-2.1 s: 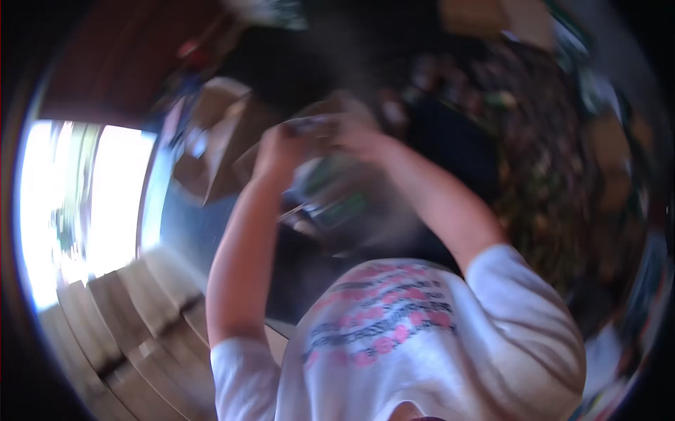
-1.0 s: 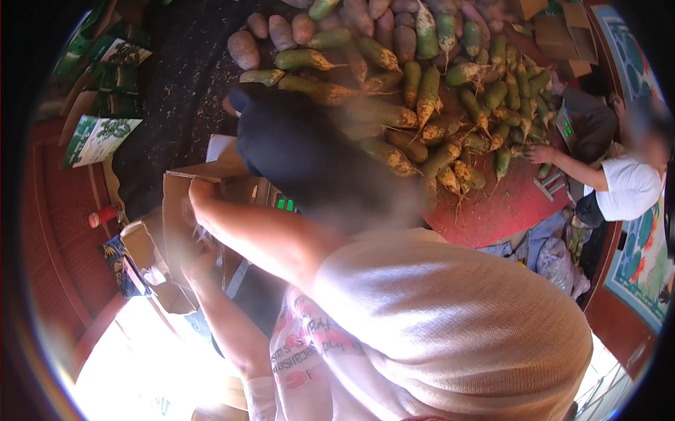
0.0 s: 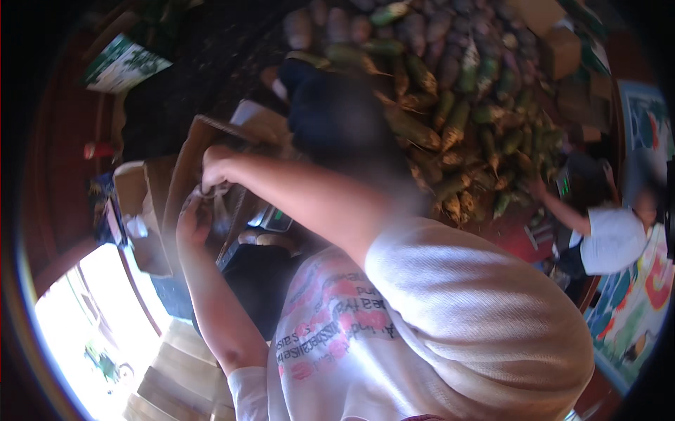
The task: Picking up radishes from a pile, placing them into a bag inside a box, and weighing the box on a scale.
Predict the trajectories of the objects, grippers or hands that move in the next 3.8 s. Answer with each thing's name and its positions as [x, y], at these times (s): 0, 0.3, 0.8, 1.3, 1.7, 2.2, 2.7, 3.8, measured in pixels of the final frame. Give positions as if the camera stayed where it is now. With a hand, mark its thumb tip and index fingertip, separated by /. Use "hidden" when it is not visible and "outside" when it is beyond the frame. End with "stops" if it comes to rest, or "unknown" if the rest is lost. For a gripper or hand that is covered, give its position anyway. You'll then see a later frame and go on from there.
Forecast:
brown cardboard box: [216, 189] [216, 189] [216, 189] [197, 204] [196, 209] [211, 199] [205, 198] [222, 379]
clear plastic bag of radishes: [216, 200] [230, 174] [227, 184] [217, 180] [219, 177] [218, 204] [218, 197] [234, 371]
left hand: [198, 192]/[202, 185] [215, 177]/[216, 177] [214, 183]/[211, 184] [179, 230]/[179, 244] [168, 231]/[174, 245] [154, 270]/[156, 269] [183, 231]/[176, 244] [242, 395]/[245, 394]
right hand: [208, 189]/[216, 180] [225, 126]/[222, 123] [215, 163]/[201, 140] [232, 203]/[228, 196] [233, 202]/[230, 197] [191, 136]/[193, 109] [222, 145]/[254, 102] [195, 347]/[186, 335]

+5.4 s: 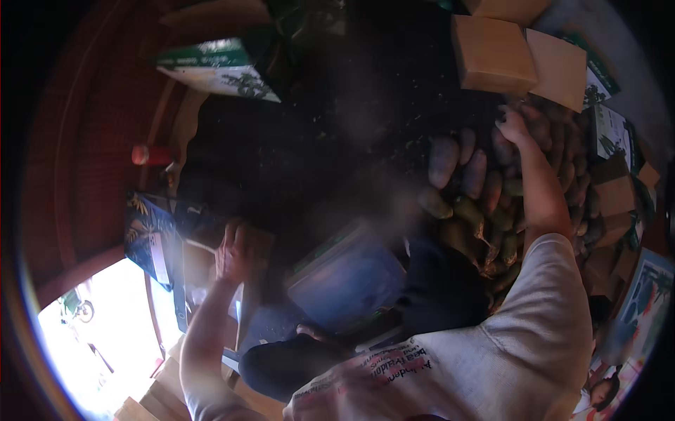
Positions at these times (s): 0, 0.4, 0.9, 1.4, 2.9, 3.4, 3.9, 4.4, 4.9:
empty brown cardboard box: [494, 55] [494, 55] [494, 55] [474, 60] [260, 201] [262, 217] stops
empty brown cardboard box: [506, 8] [506, 8] [506, 8] [506, 8] [405, 35] [326, 163] stops
brown cardboard box: [557, 68] [557, 68] [557, 68] [557, 68] [557, 68] [557, 68] [546, 47] [445, 76] [367, 361]
left hand: [251, 241]/[246, 220] [261, 226]/[251, 201] [323, 126]/[321, 103] [389, 70]/[384, 45] [228, 221]/[212, 214] [216, 223]/[197, 217] [216, 230]/[187, 224] [215, 261]/[191, 243] [220, 346]/[202, 339]
right hand: [496, 118]/[498, 104] [540, 72]/[552, 71] [548, 61]/[561, 59] [524, 58]/[526, 59] [420, 83]/[412, 71] [514, 43]/[517, 26] [543, 57]/[543, 57] [484, 71]/[491, 37] outside

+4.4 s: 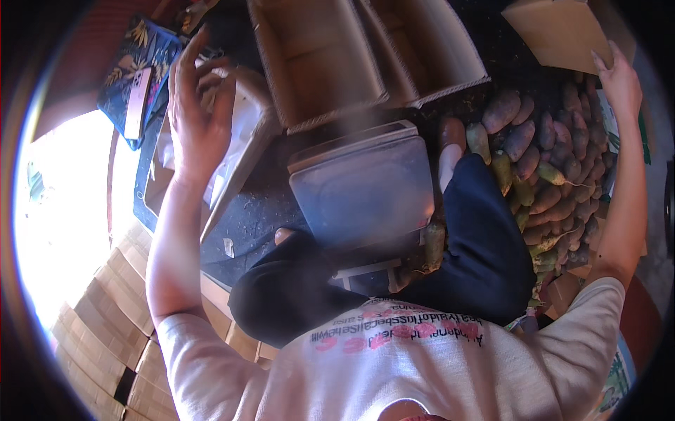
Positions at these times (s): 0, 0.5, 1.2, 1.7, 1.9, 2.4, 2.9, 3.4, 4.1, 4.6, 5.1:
brown cardboard box: [559, 34] [495, 260] [345, 279] [320, 278] [324, 271] [343, 276] stops
clear plastic bag: [234, 142] [234, 142] [234, 142] [229, 133] [230, 134] [183, 208] [214, 152] [309, 182] [182, 282] [201, 335] [199, 291]
left hand: [224, 79]/[204, 37] [175, 231]/[151, 214] [192, 246]/[183, 235] [223, 186]/[212, 174] [216, 189]/[213, 178] [157, 216]/[149, 209] [172, 204]/[148, 184] [198, 178]/[175, 159] [150, 329]/[148, 317] [168, 347]/[160, 344] [164, 308]/[146, 306]
right hand: [598, 51]/[610, 37] [551, 372]/[613, 345] [295, 308]/[279, 276] [275, 315]/[248, 288] [264, 298]/[237, 273] [184, 264]/[167, 240] [132, 197]/[126, 179] [207, 311]/[161, 256] [94, 308]/[57, 277] [184, 342]/[185, 337] [188, 309]/[194, 303]

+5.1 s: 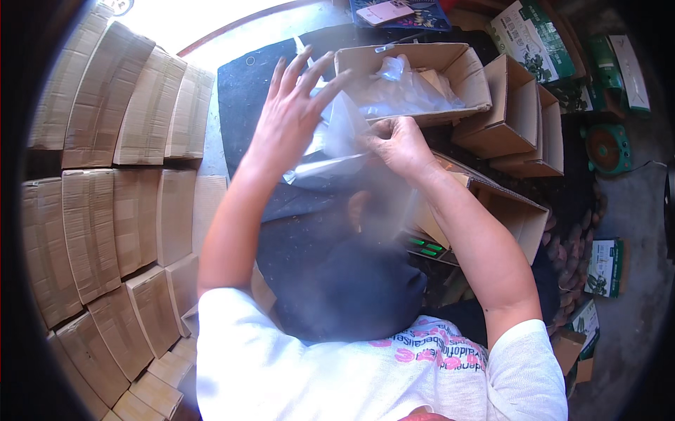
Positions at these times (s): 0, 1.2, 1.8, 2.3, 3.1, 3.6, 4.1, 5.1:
clear plastic bag: [337, 147] [282, 138] [268, 178] [406, 178] [493, 238] [500, 232] [496, 214] [505, 222]
left hand: [316, 107]/[342, 73] [123, 139]/[127, 125] [213, 118]/[211, 99] [288, 112]/[283, 88] [466, 228]/[474, 221] [472, 216]/[484, 205] [463, 171]/[462, 165] [466, 249]/[481, 245]
right hand: [356, 137]/[358, 141] [408, 128]/[413, 122] [343, 112]/[338, 107] [513, 192]/[518, 165] [520, 242]/[516, 236] [514, 230]/[513, 213] [558, 207]/[554, 211] [537, 264]/[544, 259]

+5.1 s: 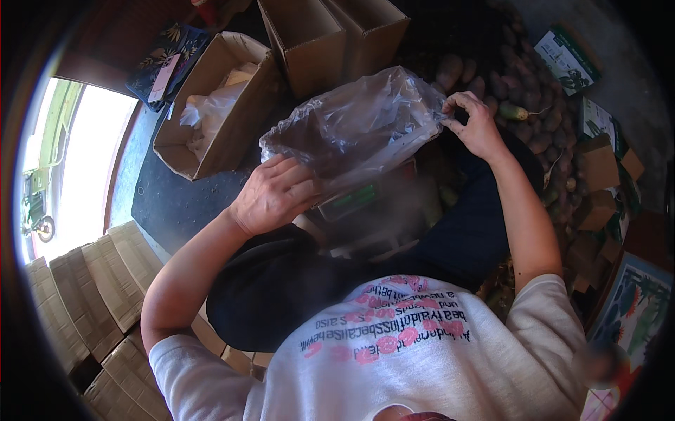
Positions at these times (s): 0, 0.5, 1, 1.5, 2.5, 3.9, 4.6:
brown cardboard box: [353, 135] [353, 135] [347, 141] [356, 152] [368, 135] stops
clear plastic bag: [353, 128] [353, 141] [347, 141] [349, 149] [369, 128] stops
left hand: [310, 199]/[318, 183] [292, 226]/[307, 219] [303, 115]/[313, 94] [314, 116]/[323, 100] [295, 94]/[300, 78] [548, 140]/[545, 129] [548, 187]/[539, 183]
right hand: [444, 126]/[446, 114] [438, 155]/[437, 145] [341, 160]/[331, 151] [332, 162]/[317, 158] [592, 151]/[594, 137] [545, 195]/[532, 185] [541, 202]/[540, 195]

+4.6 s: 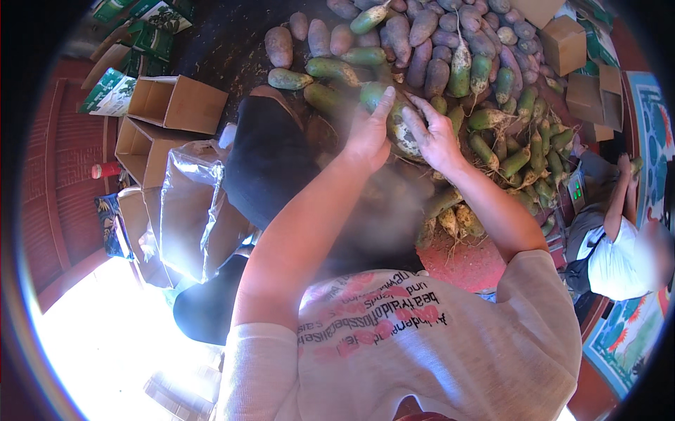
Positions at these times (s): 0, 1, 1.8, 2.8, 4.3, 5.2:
large green radish with long root: [395, 118] [390, 102] [388, 113] [417, 29] [198, 197] hidden
left hand: [391, 89]/[391, 88] [334, 68]/[380, 63] [387, 98]/[352, 76] [105, 207]/[97, 204] [171, 229]/[165, 219] [141, 236]/[134, 229]
right hand: [402, 114]/[409, 98] [456, 105]/[460, 93] [414, 101]/[410, 98] [411, 59]/[419, 23] [172, 164]/[170, 156] [371, 76]/[376, 58]

